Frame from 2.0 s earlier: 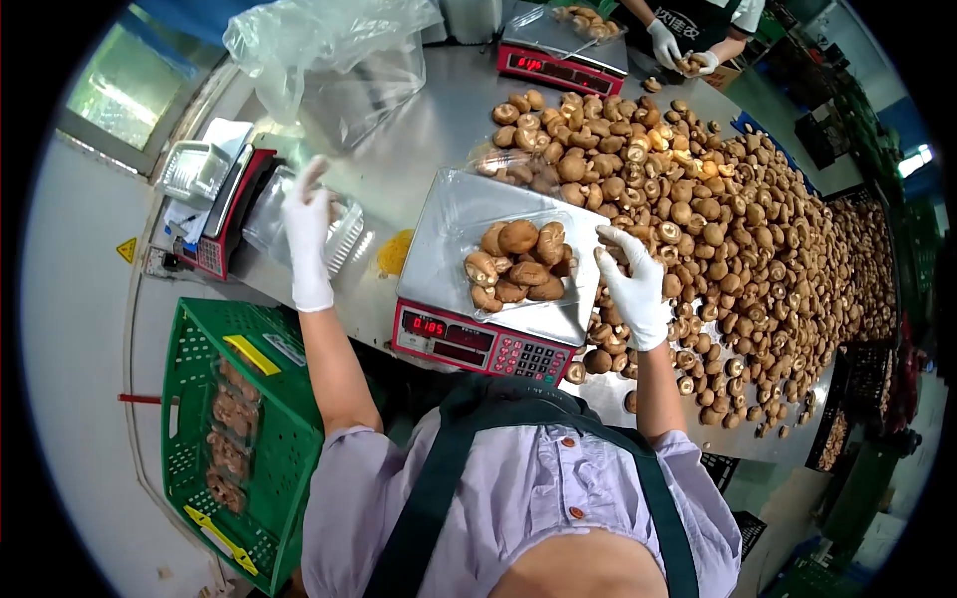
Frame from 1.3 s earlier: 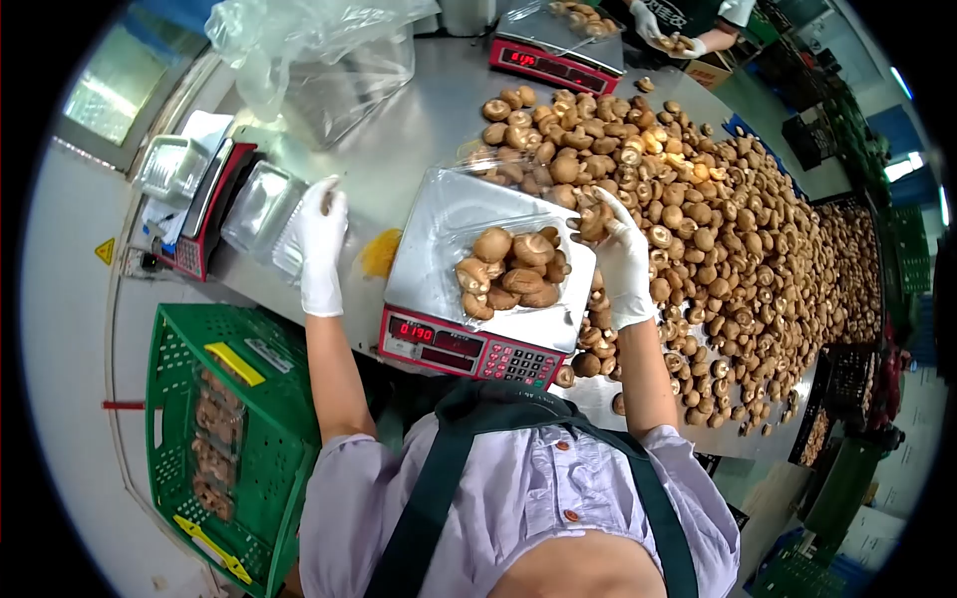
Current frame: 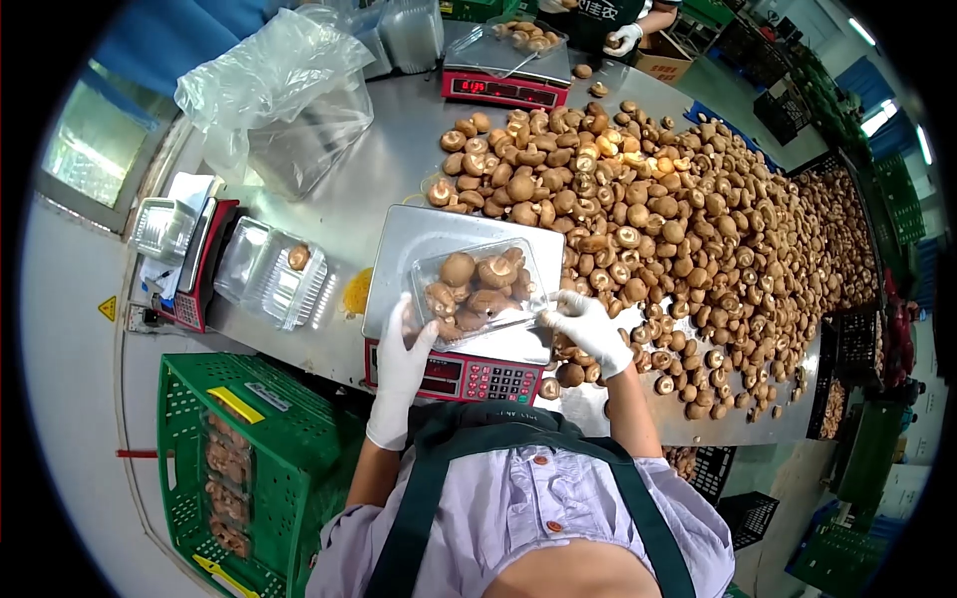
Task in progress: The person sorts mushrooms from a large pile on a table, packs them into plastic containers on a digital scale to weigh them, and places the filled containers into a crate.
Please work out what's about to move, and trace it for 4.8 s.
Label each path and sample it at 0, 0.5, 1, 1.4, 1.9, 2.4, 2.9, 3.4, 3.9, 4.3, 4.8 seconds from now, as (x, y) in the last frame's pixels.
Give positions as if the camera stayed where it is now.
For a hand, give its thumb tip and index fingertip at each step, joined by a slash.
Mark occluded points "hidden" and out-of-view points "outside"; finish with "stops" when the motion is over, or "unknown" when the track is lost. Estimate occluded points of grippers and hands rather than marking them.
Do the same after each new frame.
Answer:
clear plastic clamshell container: (477, 292) (484, 295) (481, 360) (476, 390) (235, 491) (283, 459) (283, 459) (283, 459) (283, 459) hidden hidden
clear plastic clamshell container: (281, 277) (281, 277) (281, 277) (281, 277) (281, 277) (281, 277) (281, 277) (269, 274) (263, 281) (254, 297) (333, 261)
small brown mushroom: (299, 257) (299, 257) (299, 257) (299, 257) (299, 257) (299, 257) (299, 257) (299, 257) (293, 267) (270, 280) (350, 255)
left hand: (429, 319)/(409, 296) (437, 347)/(433, 326) (425, 349)/(408, 321) (433, 390)/(419, 354) (228, 540)/(207, 505) (253, 456)/(243, 464) (308, 292)/(307, 282) (317, 290)/(316, 291) (323, 287)/(317, 271) (284, 286)/(278, 282) (350, 303)/(345, 298)
right hand: (543, 314)/(543, 304) (549, 330)/(551, 324) (559, 335)/(553, 331) (506, 384)/(500, 362) (444, 436)/(433, 428) (454, 428)/(447, 422) (457, 412)/(451, 410) (434, 418)/(431, 414) (425, 422)/(427, 414) (459, 424)/(460, 415) (551, 425)/(551, 421)

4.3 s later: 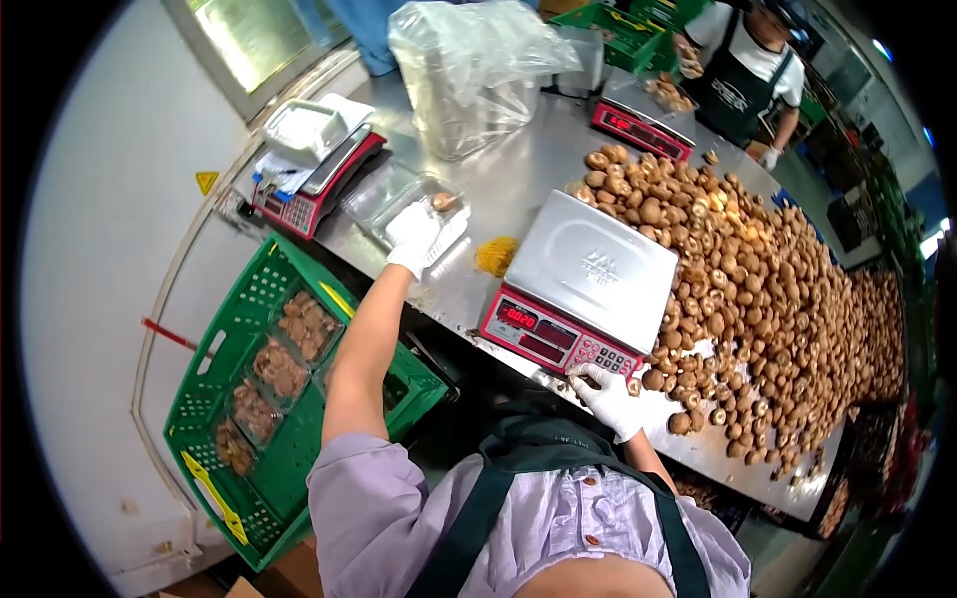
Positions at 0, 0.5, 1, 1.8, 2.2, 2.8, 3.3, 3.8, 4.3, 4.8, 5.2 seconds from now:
clear plastic clamshell container: (408, 214) (525, 195) (633, 288) (733, 311) stops
small brown mushroom: (444, 200) (530, 180) (575, 226) (638, 299) stops
handful of brown mushrooms: hidden hidden hidden hidden hidden hidden hidden (738, 393) (742, 370) (704, 384) (710, 390)
left hand: (442, 216)/(432, 212) (519, 243)/(518, 237) (584, 324)/(598, 311) (709, 321)/(715, 306) (662, 308)/(673, 300) (713, 341)/(723, 317) (721, 358)/(718, 345) (719, 353)/(725, 349) (740, 376)/(733, 364) (710, 374)/(709, 367) (723, 367)/(722, 371)
right hand: (572, 381)/(571, 376) (653, 395)/(649, 396) (611, 310)/(616, 303) (744, 405)/(742, 400) (741, 356)/(740, 354) (743, 361)/(742, 361) (724, 352)/(731, 344) (743, 394)/(740, 391) (755, 372)/(747, 368) (759, 359)/(763, 349) (747, 343)/(756, 331)

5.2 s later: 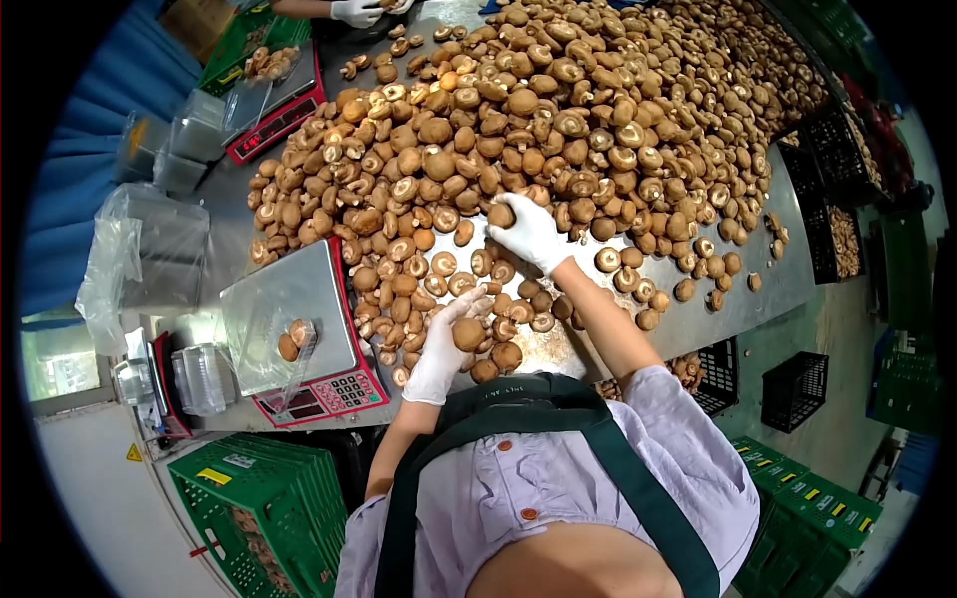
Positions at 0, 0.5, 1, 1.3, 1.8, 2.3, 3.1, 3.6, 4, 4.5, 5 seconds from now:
handful of brown mushrooms: (470, 330) (485, 330) (477, 339) (485, 332) (482, 338) (486, 340) (496, 337) (493, 345) (266, 341) stops
left hand: (461, 296)/(481, 288) (484, 307)/(491, 286) (467, 303)/(491, 299) (474, 303)/(497, 291) (472, 309)/(494, 297) (477, 308)/(496, 297) (484, 302)/(513, 300) (474, 308)/(515, 302) (257, 331)/(242, 311) (301, 305)/(289, 294) (453, 292)/(450, 264)
right hand: (491, 228)/(500, 199) (523, 216)/(538, 193) (524, 289)/(525, 282) (532, 216)/(538, 189) (546, 279)/(546, 271) (541, 219)/(531, 203) (541, 294)/(543, 267) (543, 314)/(538, 287) (549, 267)/(550, 249) (535, 242)/(530, 230) (544, 258)/(529, 242)

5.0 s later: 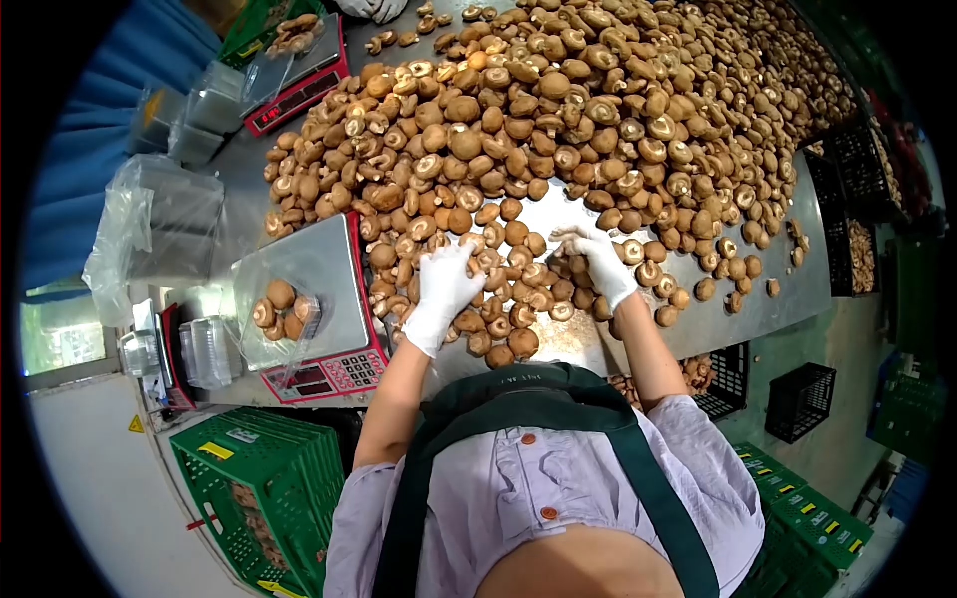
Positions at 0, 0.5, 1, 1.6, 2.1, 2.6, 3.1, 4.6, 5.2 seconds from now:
handful of brown mushrooms: hidden hidden (483, 291) (469, 312) (459, 325) (445, 339) (393, 351) (259, 337) (262, 343)
left hand: (473, 274)/(471, 246) (513, 313)/(521, 278) (459, 270)/(483, 257) (446, 289)/(475, 276) (442, 293)/(471, 292) (428, 316)/(463, 301) (376, 339)/(397, 308) (278, 329)/(250, 323) (480, 303)/(461, 273)
right hand: (569, 245)/(554, 228) (503, 250)/(501, 226) (566, 232)/(542, 237) (494, 286)/(489, 247) (432, 239)/(433, 213) (511, 289)/(499, 264) (433, 281)/(428, 267) (515, 281)/(507, 271) (525, 280)/(525, 264)

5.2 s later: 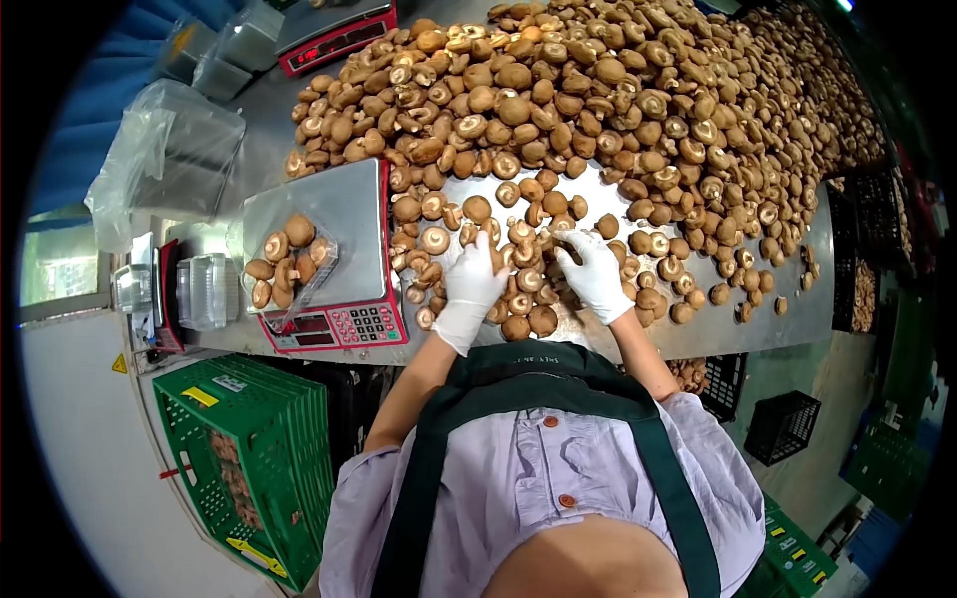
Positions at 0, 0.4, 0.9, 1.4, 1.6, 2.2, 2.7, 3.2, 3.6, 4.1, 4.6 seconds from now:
handful of brown mushrooms: (481, 239) (445, 252) (461, 260) (470, 230) (490, 206) (453, 268) (470, 255) (465, 274) (497, 286) (487, 282) (493, 273)
left hand: (505, 270)/(490, 237) (442, 258)/(450, 222) (450, 260)/(465, 233) (481, 244)/(478, 214) (501, 222)/(504, 190) (452, 260)/(472, 226) (474, 217)/(484, 210) (464, 232)/(485, 228) (490, 250)/(520, 252) (471, 246)/(510, 243) (462, 242)/(508, 236)
right hand: (559, 252)/(560, 236) (579, 271)/(581, 258) (504, 248)/(503, 237) (590, 254)/(599, 233) (576, 255)/(583, 236) (532, 140)/(537, 99) (529, 245)/(521, 215) (513, 167)/(526, 143) (539, 222)/(536, 208) (558, 215)/(536, 209) (536, 201)/(531, 185)

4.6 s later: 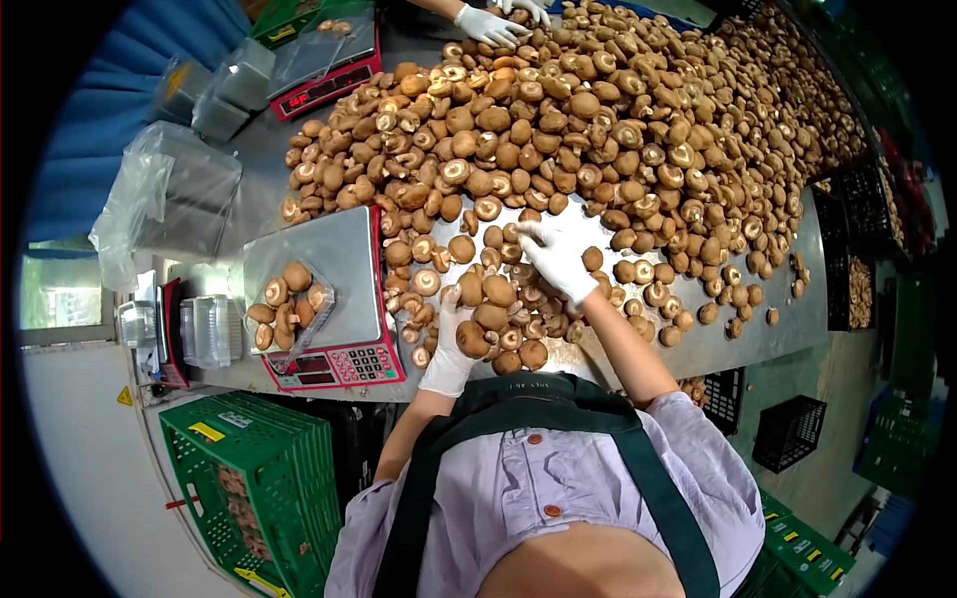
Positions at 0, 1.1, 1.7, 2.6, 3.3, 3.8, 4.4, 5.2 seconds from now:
handful of brown mushrooms: (483, 311) (473, 293) (455, 290) (291, 297) (298, 293) (298, 293) (304, 292) (307, 298)
large brown mushroom: hidden hidden (495, 308) (510, 297) (602, 291) (746, 378) hidden hidden
left hand: (450, 285)/(494, 276) (438, 277)/(472, 265) (427, 283)/(461, 264) (297, 313)/(267, 289) (315, 335)/(254, 299) (215, 355)/(208, 344) (260, 333)/(237, 312) (228, 331)/(225, 308)
right hand: (519, 241)/(514, 225) (526, 293)/(520, 268) (481, 322)/(477, 294) (521, 302)/(516, 281) (611, 289)/(608, 273) (735, 372)/(747, 372) (542, 259)/(548, 234) (268, 273)/(265, 247)

